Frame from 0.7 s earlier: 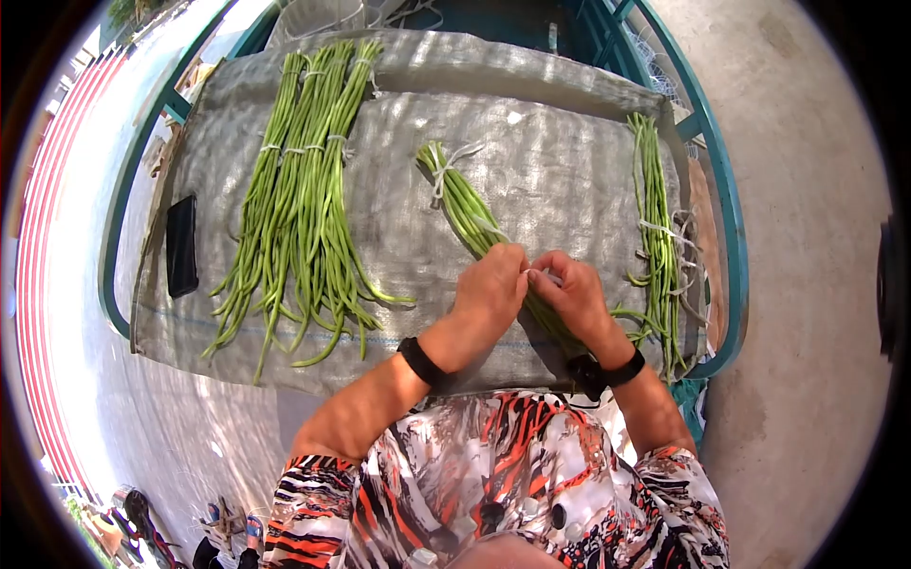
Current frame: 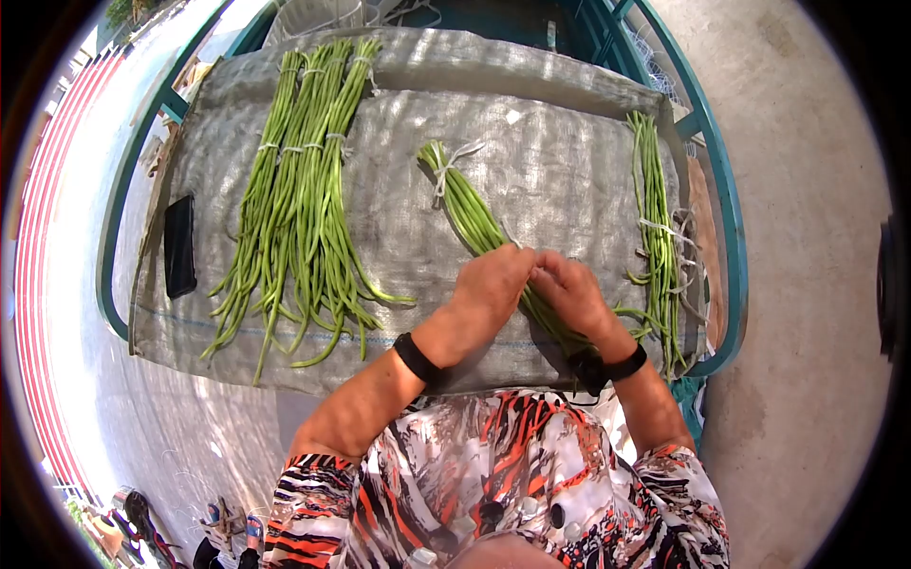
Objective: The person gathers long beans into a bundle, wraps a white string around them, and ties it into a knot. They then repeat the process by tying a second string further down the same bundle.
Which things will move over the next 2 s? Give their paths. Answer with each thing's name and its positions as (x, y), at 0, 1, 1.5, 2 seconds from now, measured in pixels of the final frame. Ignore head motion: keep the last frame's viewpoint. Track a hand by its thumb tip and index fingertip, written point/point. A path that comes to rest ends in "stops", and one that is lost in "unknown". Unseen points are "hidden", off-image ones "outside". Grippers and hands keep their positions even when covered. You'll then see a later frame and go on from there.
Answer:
bundle of green long beans: (504, 256) (506, 261) (487, 244) (507, 221)
left hand: (527, 275)/(526, 268) (518, 289)/(516, 280) (513, 353)/(507, 333) (501, 310)/(476, 274)
right hand: (533, 273)/(533, 268) (534, 260)/(541, 257) (468, 246)/(496, 223) (503, 167)/(477, 190)

